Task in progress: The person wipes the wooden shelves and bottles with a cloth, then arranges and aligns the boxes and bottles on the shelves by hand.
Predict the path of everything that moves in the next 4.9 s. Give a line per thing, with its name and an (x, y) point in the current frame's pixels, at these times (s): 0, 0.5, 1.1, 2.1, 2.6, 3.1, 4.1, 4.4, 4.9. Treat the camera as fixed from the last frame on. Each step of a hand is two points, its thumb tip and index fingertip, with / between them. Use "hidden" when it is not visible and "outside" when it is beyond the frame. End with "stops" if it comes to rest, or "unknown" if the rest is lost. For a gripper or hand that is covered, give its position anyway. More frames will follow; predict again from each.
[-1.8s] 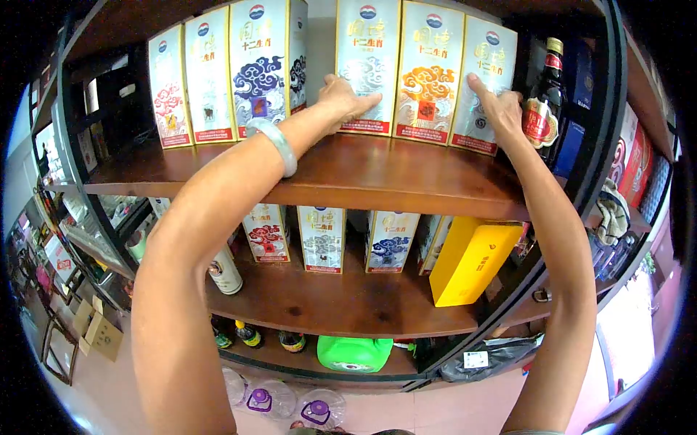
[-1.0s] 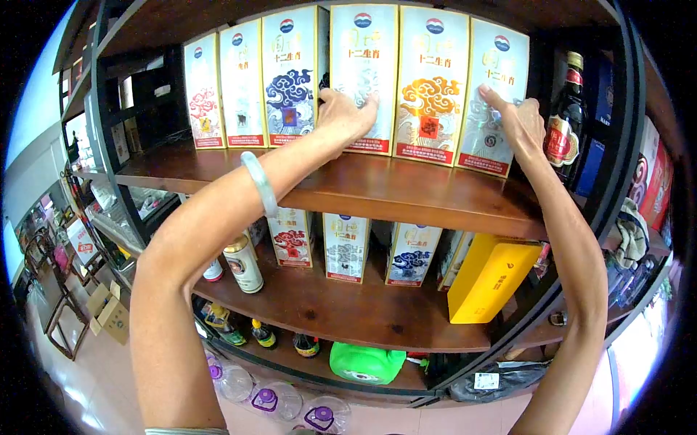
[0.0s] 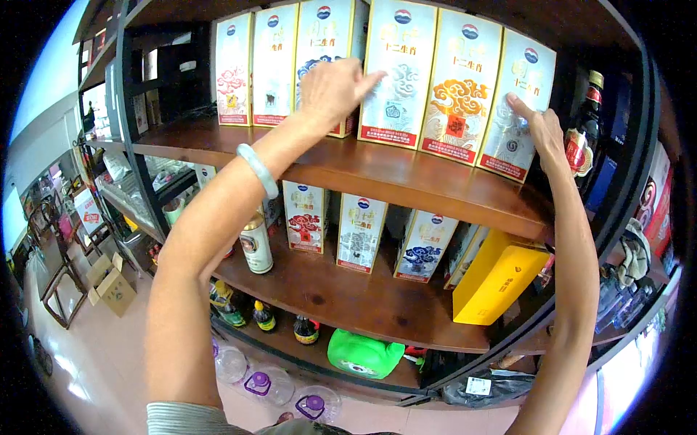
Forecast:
dark glass bottle with red label: (583, 133) (583, 133) (583, 133) (583, 133) (583, 133) (583, 133) (579, 141) (559, 133) (562, 132)
left hand: (387, 79)/(349, 86) (367, 89)/(337, 83) (251, 59)/(219, 65) (285, 110)/(262, 95) (317, 183)/(290, 155) (315, 185)/(286, 162) (319, 183)/(292, 153) (317, 182)/(293, 152) (316, 166)/(295, 149)
right hand: (512, 100)/(535, 116) (509, 101)/(518, 110) (509, 101)/(522, 109) (505, 102)/(539, 117) (400, 132)/(416, 123) (394, 135)/(406, 135) (551, 177)/(592, 170) (534, 171)/(574, 155) (541, 176)/(575, 162)

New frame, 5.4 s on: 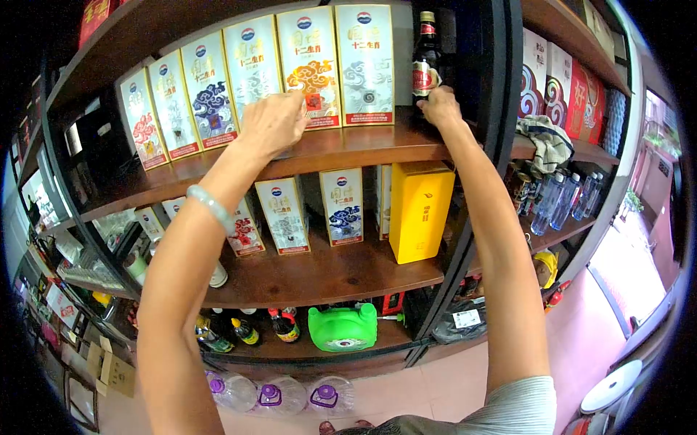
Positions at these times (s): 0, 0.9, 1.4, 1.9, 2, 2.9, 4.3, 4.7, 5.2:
left hand: (308, 119)/(292, 110) (319, 107)/(345, 76) (321, 105)/(335, 66) (342, 94)/(319, 63) (344, 88)/(316, 56) (347, 88)/(311, 45) (263, 108)/(241, 76) (164, 146)/(128, 147) (159, 128)/(130, 127)
right hand: (416, 103)/(443, 93) (383, 103)/(387, 83) (388, 100)/(394, 82) (388, 100)/(398, 85) (388, 100)/(397, 84) (393, 106)/(366, 104) (400, 108)/(371, 105) (328, 74)/(315, 68) (221, 141)/(238, 143)

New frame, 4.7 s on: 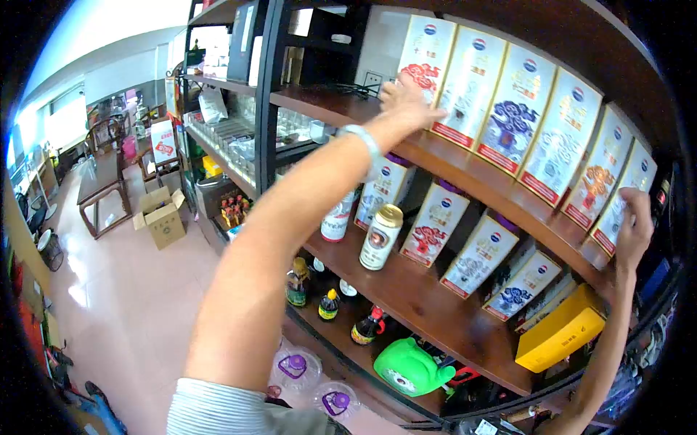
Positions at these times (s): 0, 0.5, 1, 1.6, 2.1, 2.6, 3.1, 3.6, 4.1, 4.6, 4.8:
white liquor box with red clouds: (423, 65) (428, 73) (407, 64) (395, 62) stops
white liquor box with black ox: (468, 87) (468, 87) (468, 87) (470, 85) (472, 90) (455, 83) (450, 79) stops
left hand: (444, 114)/(396, 79) (445, 93)/(401, 61) (420, 85)/(386, 45) (463, 101)/(434, 56) (485, 117)/(456, 57) (471, 109)/(439, 52) (466, 109)/(435, 51) (524, 141)/(509, 87) (533, 147)/(520, 86) (523, 140)/(511, 81) (522, 139)/(509, 80)
right hand: (626, 203)/(624, 191) (528, 175)/(534, 188) (523, 179)/(530, 189) (522, 180)/(530, 186) (526, 182)/(528, 186) stops

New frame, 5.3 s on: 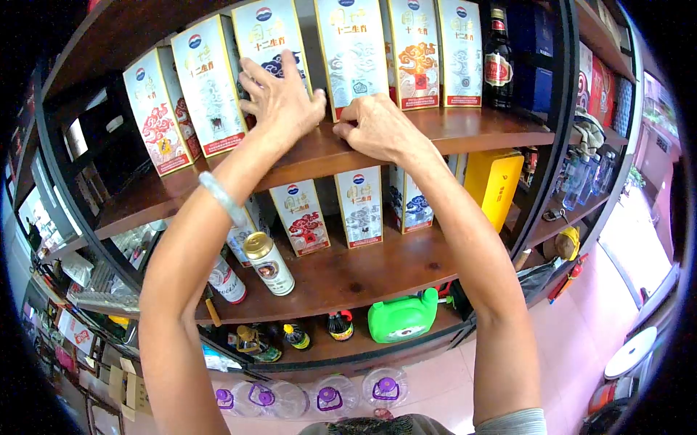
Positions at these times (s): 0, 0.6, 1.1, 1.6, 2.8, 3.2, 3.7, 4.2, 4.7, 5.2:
white liquor box with orange clouds: (414, 51) (414, 51) (414, 51) (414, 51) (419, 45) (419, 47) (419, 48) (416, 47) (425, 48) (505, 56)
left hand: (317, 94)/(286, 53) (339, 136)/(326, 141) stops
right hand: (340, 127)/(347, 124) (349, 91)/(398, 59) (329, 106)/(378, 51) (338, 91)/(381, 64) (396, 85)/(444, 66) (398, 89)/(452, 68) (397, 89)/(450, 66) (395, 87)/(449, 58) (402, 81)/(450, 45) (513, 90)/(539, 49)

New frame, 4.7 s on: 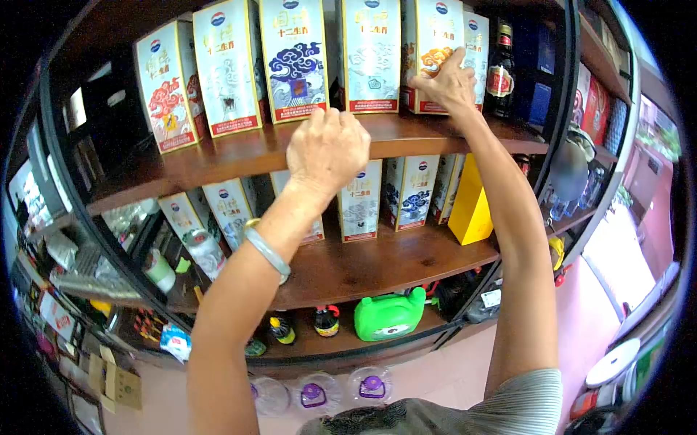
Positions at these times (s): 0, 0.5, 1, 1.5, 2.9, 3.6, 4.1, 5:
white liquor box with orange clouds: (438, 54) (513, 70) (549, 89) (552, 88) (481, 66) (474, 67) (478, 66) (476, 61)
white liquor box with silver clouds: (477, 57) (477, 57) (485, 66) (470, 63) (428, 55) stops
left hand: (355, 122)/(343, 132) (358, 123)/(344, 131) (497, 81)/(467, 47) (486, 77)/(467, 36) (438, 107)/(417, 114) (430, 113)/(408, 116) (433, 114)/(411, 119) (418, 110)/(400, 119)
right hand: (413, 82)/(461, 54) (516, 100)/(543, 67) (539, 116)/(572, 94) (539, 118)/(572, 94) (462, 95)/(497, 68) (454, 96)/(488, 67) (459, 93)/(493, 68) (449, 94)/(460, 80)

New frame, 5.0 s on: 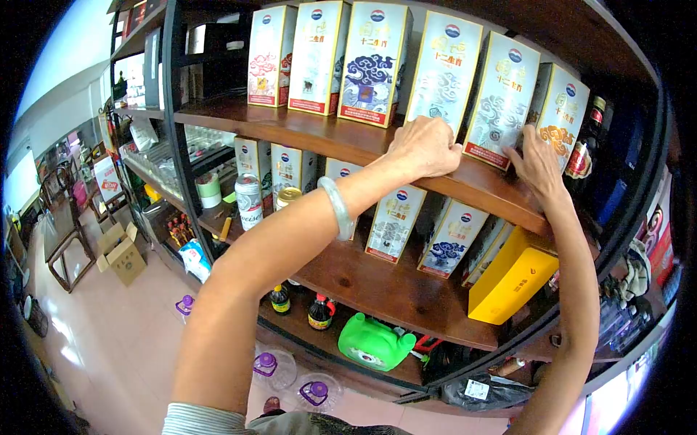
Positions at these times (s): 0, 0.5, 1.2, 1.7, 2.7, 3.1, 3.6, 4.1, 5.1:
left hand: (457, 149)/(440, 153) (419, 157)/(403, 162) (255, 98)/(254, 108) (254, 99)/(251, 107) (254, 98)/(250, 106) (254, 100)/(251, 107) (258, 99)/(253, 103) (441, 335)/(432, 329) (239, 426)/(224, 427)
right hand: (510, 150)/(526, 139) (523, 126)/(529, 129) (343, 83)/(402, 53) (341, 89)/(395, 57) (347, 89)/(393, 60) (237, 210)/(237, 195) (339, 323)/(331, 315) (568, 325)/(571, 326) (655, 266)/(650, 283)

